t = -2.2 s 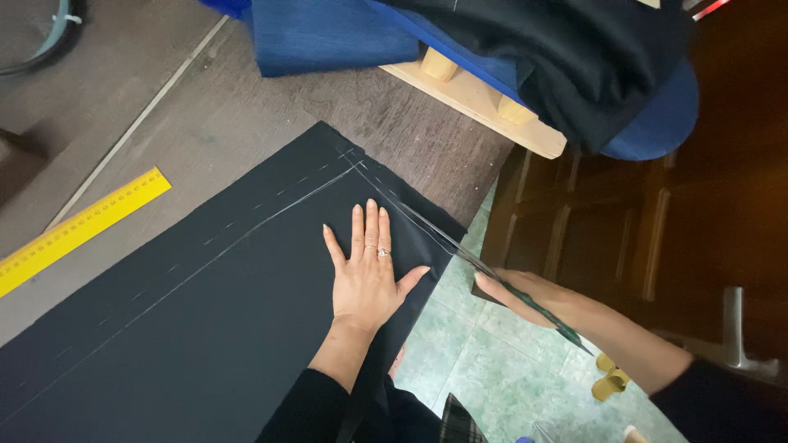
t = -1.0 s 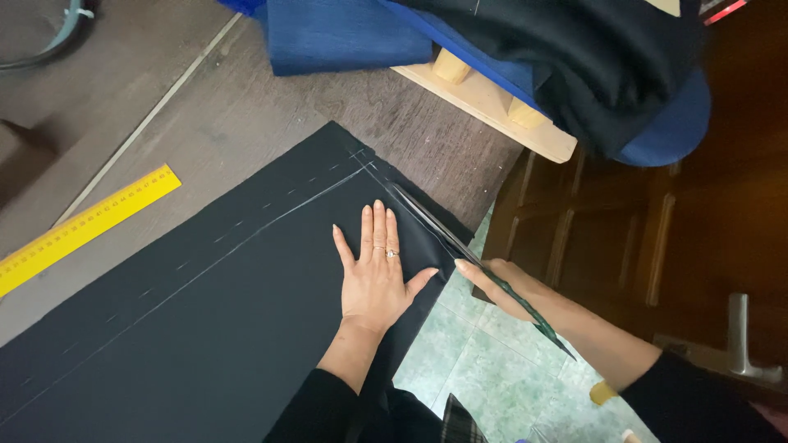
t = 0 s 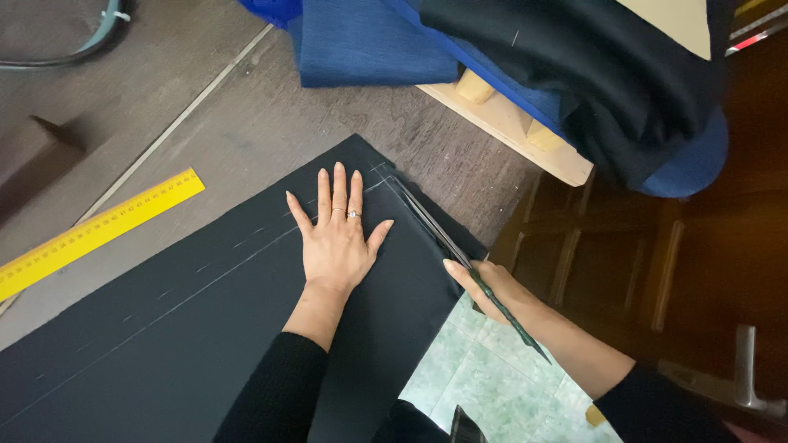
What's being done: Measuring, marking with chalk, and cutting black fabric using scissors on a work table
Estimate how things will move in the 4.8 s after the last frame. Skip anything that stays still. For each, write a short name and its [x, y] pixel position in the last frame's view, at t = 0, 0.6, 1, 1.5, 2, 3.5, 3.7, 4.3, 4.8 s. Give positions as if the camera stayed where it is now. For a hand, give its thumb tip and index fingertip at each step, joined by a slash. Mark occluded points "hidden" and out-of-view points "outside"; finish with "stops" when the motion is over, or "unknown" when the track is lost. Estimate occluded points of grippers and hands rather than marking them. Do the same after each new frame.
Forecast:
green-handled tailor scissors: [465, 263] [453, 257] [452, 256] [475, 240] [487, 222] [442, 155] [442, 181] [439, 209] [427, 203]
chalk-marked black fabric panel: [234, 326] [234, 326] [234, 326] [234, 326] [234, 326] [234, 326] [234, 326] [202, 429] outside
left hand: [392, 222]/[359, 174] [391, 222]/[358, 174] [393, 220]/[359, 173] [393, 224]/[358, 174] [227, 363]/[175, 343] unknown
right hand: [449, 264]/[470, 297] [433, 249]/[453, 282] [421, 243]/[440, 278] [462, 241]/[484, 273] [479, 244]/[499, 238] [433, 182]/[443, 172] [436, 203]/[440, 197] [428, 227]/[432, 224] [419, 223]/[439, 221]

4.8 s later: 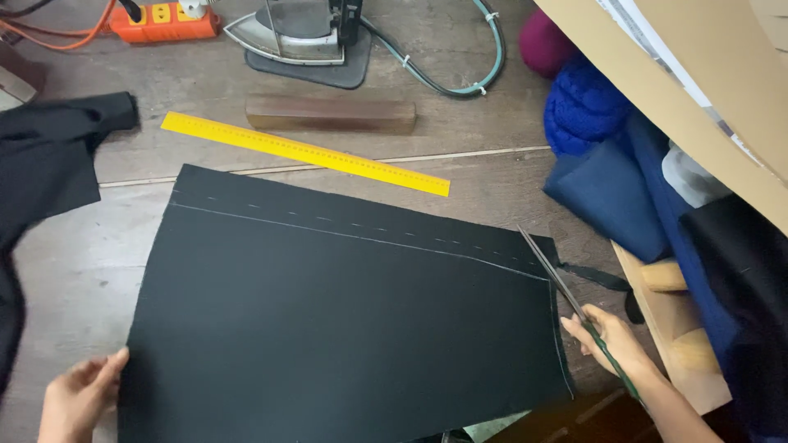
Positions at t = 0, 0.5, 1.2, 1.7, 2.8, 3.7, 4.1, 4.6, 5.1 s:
green-handled tailor scissors: [579, 313] [568, 312] [604, 347] [576, 325] [546, 300] [542, 304] [511, 292] [511, 290] [487, 283]
chalk-marked black fabric panel: [339, 317] [328, 314] [256, 322] [250, 335] stops
left hand: [123, 351]/[122, 375] [127, 322]/[125, 334] [107, 293]/[85, 283] [421, 318]/[380, 279] [432, 319]/[386, 280] stops
right hand: [563, 320]/[576, 332] [554, 323]/[572, 334] [605, 333]/[602, 341] [582, 339]/[576, 331] [548, 312]/[547, 305] [540, 314]/[536, 316] [507, 303]/[524, 310] [506, 300]/[533, 306] [481, 294]/[502, 302]

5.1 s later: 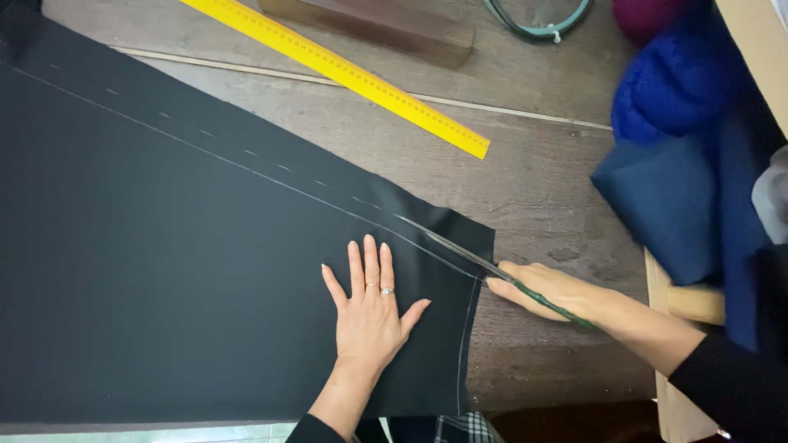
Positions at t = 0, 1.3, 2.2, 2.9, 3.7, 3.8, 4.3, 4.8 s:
green-handled tailor scissors: [499, 272] [469, 254] [445, 240] [414, 228] [394, 221] [384, 218] [387, 215] [344, 202]
left hand: [428, 300]/[384, 245] [426, 300]/[381, 244] [425, 299]/[378, 243] [205, 191]/[146, 147] stops
right hand: [490, 283]/[509, 296] [456, 264]/[490, 276] [423, 246]/[459, 260] [398, 241]/[432, 252] [377, 226]/[411, 246] [364, 223]/[400, 241] [365, 218]/[403, 242] [321, 201]/[363, 227]

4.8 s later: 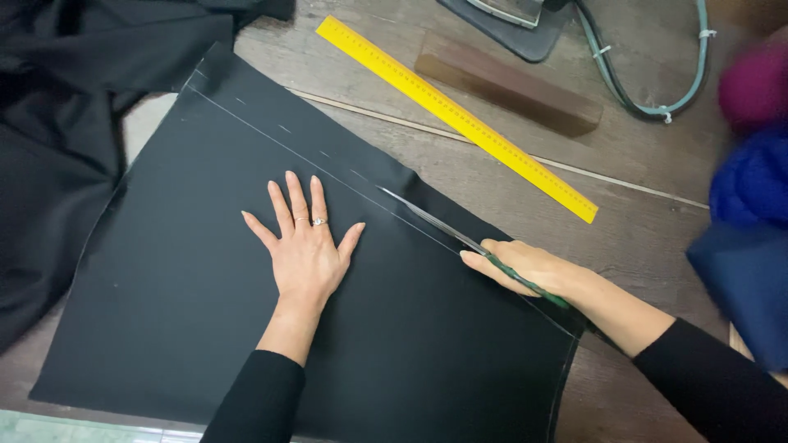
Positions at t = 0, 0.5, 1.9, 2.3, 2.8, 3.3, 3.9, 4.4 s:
green-handled tailor scissors: [480, 250] [483, 250] [457, 237] [455, 237] [442, 232] [445, 234] [414, 212] [417, 214]
large crumpled black cloth: [68, 129] [68, 129] [68, 129] [19, 84] [21, 131] stops
left hand: [362, 223]/[316, 180] [362, 222]/[315, 179] [165, 90]/[134, 46] outside [257, 144]/[230, 104] stops
right hand: [463, 248]/[491, 274] [469, 249]/[495, 275] [441, 243]/[467, 259] [438, 249]/[464, 258] [427, 233]/[451, 252] [427, 232]/[452, 258] [394, 210]/[423, 234] [399, 215]/[429, 239]

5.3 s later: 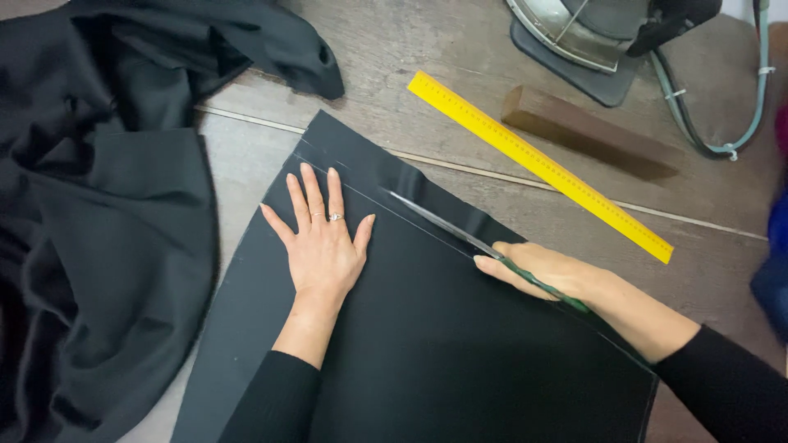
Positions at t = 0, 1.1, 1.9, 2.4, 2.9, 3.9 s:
green-handled tailor scissors: [495, 255] [443, 227] [422, 220] [407, 210] [399, 210] [693, 345]
left hand: [373, 215]/[335, 172] [339, 189]/[302, 148] [338, 188]/[298, 147] [339, 187]/[299, 147] [339, 188]/[298, 148] [392, 189]/[365, 163]
right hand: [476, 252]/[503, 277] [424, 224]/[454, 251] [404, 214]/[433, 240] [388, 203]/[420, 236] [381, 206]/[415, 240] [667, 340]/[687, 365]

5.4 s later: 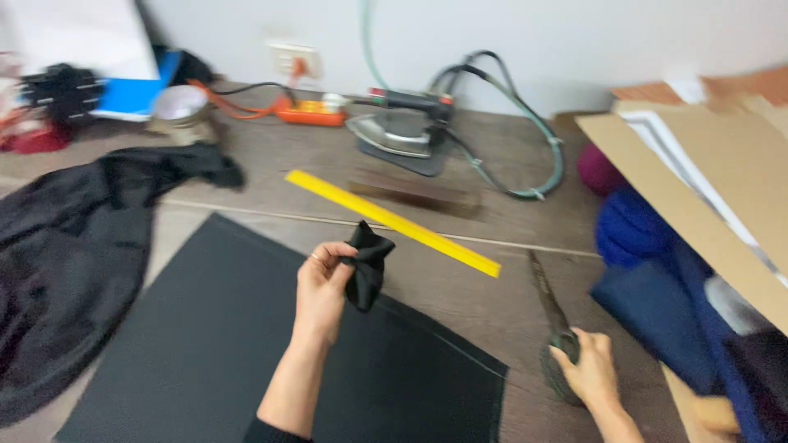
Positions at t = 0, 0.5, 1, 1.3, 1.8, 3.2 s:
green-handled tailor scissors: [558, 330] [468, 418] hidden hidden hidden hidden
black fabric offcut strip: [366, 265] outside outside outside outside outside
left hand: [352, 260]/[352, 255] [125, 436]/[111, 392] outside outside outside outside
right hand: [553, 351]/[571, 330] outside/[215, 372] outside outside outside outside

